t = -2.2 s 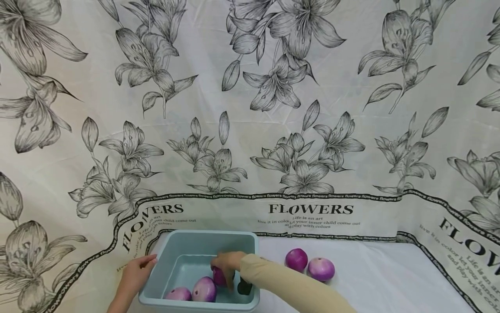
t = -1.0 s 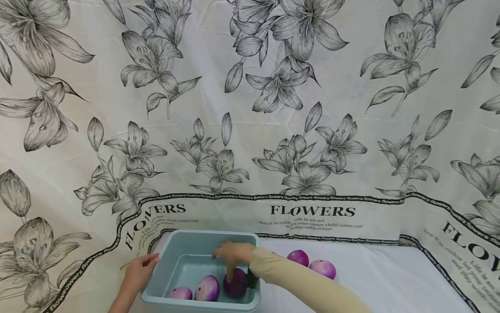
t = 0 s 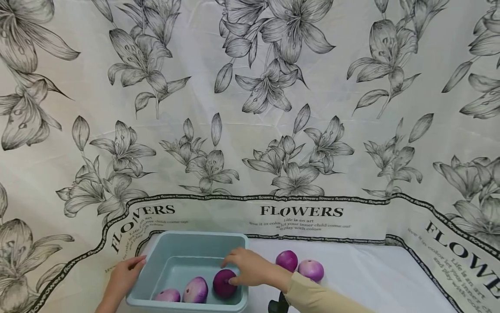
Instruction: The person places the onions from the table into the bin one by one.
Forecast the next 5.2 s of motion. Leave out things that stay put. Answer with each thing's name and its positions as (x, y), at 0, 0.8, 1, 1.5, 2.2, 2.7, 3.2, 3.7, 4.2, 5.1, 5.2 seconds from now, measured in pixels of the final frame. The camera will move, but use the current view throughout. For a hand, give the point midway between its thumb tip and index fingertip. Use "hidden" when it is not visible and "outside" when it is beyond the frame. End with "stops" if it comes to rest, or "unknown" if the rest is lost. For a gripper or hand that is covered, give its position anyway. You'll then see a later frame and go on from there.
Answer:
pale purple and white onion: (311, 271) (311, 271) (311, 271) (311, 271) (311, 271) (311, 270) (309, 270) (307, 270) (309, 273) (293, 267) (290, 266)
right hand: (233, 272) (254, 267) (264, 268) (299, 272) (321, 265) (313, 264) (308, 266) (307, 268) (310, 269) (293, 266) (289, 264)

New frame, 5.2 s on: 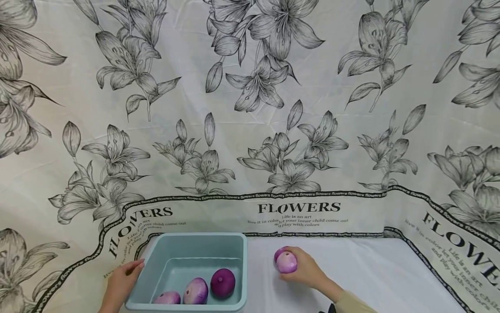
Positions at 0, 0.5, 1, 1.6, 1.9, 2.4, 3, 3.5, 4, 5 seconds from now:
pale purple and white onion: (287, 263) (267, 249) (244, 234) (216, 237) (210, 238) (203, 254) (204, 268) (205, 268) (192, 271) (192, 271)
right hand: (288, 261) (268, 247) (245, 233) (219, 237) (212, 238) (207, 255) (209, 270) (210, 269) (212, 264) (240, 241)

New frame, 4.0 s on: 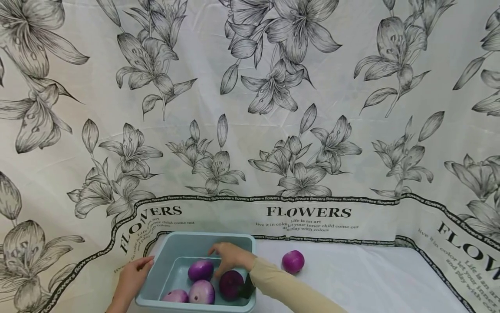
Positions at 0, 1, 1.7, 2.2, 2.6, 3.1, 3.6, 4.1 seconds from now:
right hand: (221, 265) (250, 243) (287, 248) (297, 254) (296, 254) (294, 256) (294, 259) (293, 262)

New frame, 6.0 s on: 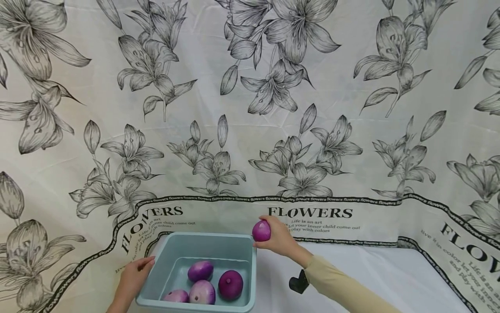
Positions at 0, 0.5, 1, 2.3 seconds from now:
magenta onion: (262, 231) (236, 237) (218, 252) (216, 271)
right hand: (263, 230) (237, 236) (221, 252) (224, 265)

